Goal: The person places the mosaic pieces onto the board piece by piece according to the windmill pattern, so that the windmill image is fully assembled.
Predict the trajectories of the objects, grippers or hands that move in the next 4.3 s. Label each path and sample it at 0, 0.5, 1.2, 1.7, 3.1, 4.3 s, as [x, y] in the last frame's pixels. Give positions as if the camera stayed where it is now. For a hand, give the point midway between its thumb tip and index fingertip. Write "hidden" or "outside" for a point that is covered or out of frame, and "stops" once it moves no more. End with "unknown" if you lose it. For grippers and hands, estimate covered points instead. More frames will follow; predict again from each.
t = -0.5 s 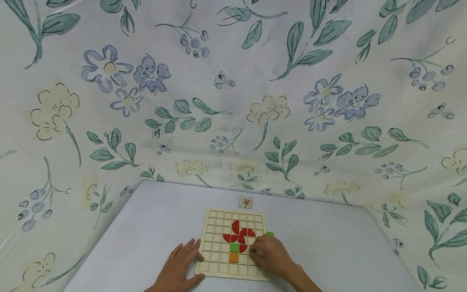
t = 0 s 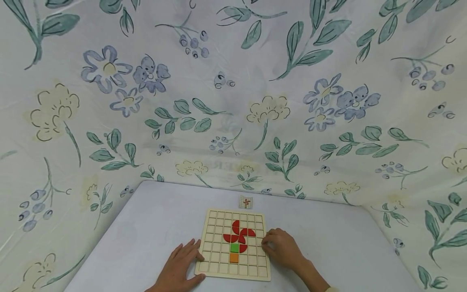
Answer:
green square mosaic tile: [270, 235] [270, 235] [272, 239] [269, 239] [238, 261] [232, 267]
right hand: [257, 247] [264, 242] [266, 243] [264, 243] [233, 263] [225, 273]

